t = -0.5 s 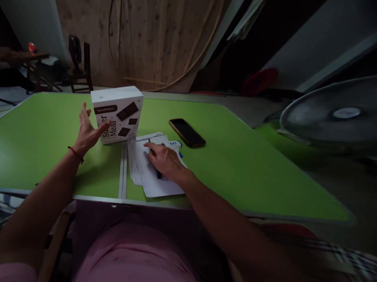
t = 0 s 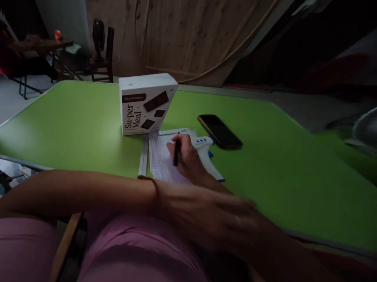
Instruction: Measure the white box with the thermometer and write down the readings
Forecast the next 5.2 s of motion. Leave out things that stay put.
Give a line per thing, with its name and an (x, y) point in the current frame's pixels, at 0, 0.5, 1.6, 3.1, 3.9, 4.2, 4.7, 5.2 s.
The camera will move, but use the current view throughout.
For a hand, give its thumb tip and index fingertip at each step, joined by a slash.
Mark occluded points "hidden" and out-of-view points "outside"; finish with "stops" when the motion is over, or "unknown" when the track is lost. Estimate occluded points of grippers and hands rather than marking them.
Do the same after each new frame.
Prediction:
black pen: (177, 151) (198, 142) (191, 143) (193, 143) (194, 143) stops
right hand: (167, 145)/(169, 143) (177, 140)/(174, 140) (170, 144)/(170, 147) (171, 145)/(172, 147) (173, 144)/(174, 146) stops

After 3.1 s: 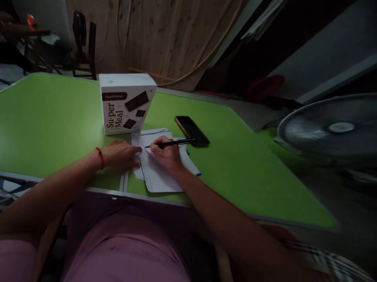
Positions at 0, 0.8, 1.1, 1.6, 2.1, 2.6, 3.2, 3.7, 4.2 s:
black pen: (170, 143) (171, 143) (171, 143) (175, 143) (173, 143) (173, 143) (172, 144) (175, 150) (164, 161)
right hand: (152, 145)/(153, 147) (153, 144)/(154, 146) (153, 144)/(154, 146) (156, 144)/(157, 146) (154, 144)/(156, 146) (154, 144)/(155, 146) (154, 144)/(156, 146) (157, 143)/(153, 142) (171, 153)/(166, 144)

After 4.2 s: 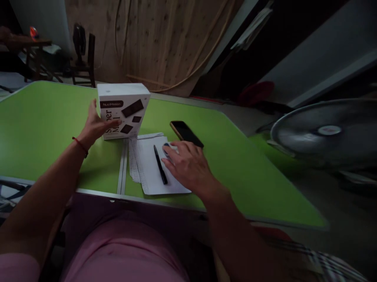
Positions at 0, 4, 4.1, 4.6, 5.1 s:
black pen: (160, 164) (149, 164) (147, 157) (164, 147) (167, 149)
right hand: (167, 157)/(162, 148) (157, 153)/(150, 156) (157, 153)/(153, 155) (150, 148)/(150, 147) (150, 150)/(151, 152)

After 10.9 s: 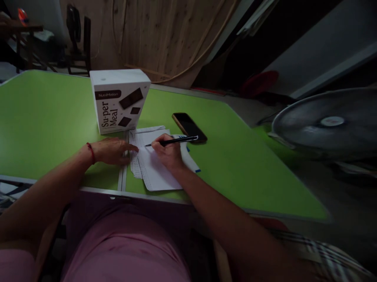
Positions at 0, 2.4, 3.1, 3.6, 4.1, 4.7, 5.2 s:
black pen: (171, 141) (160, 157) stops
left hand: (126, 159)/(136, 152) (126, 159)/(136, 152) (126, 160)/(136, 153) (128, 160)/(136, 151) (127, 156)/(127, 147) (126, 153)/(126, 146) (128, 154)/(129, 145)

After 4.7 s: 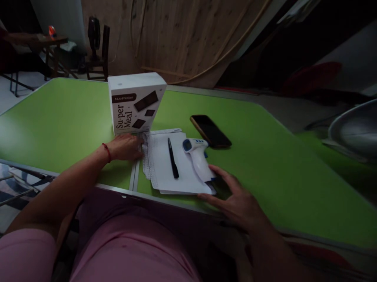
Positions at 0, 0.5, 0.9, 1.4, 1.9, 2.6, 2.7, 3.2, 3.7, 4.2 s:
left hand: (139, 154)/(140, 147) (141, 155)/(143, 146) (141, 156)/(143, 147) (143, 156)/(146, 147) (148, 148)/(147, 148) (150, 155)/(147, 149) (149, 157)/(147, 148) (149, 154)/(153, 139) (152, 154)/(152, 135) (145, 148)/(147, 140)
right hand: (196, 188)/(205, 168) (177, 195)/(174, 185) (189, 189)/(174, 185) (194, 191)/(181, 189) (183, 195)/(173, 195) (195, 200)/(184, 200) (199, 202)/(186, 200) (198, 204)/(191, 199) (160, 206)/(161, 186) (158, 201)/(160, 187)

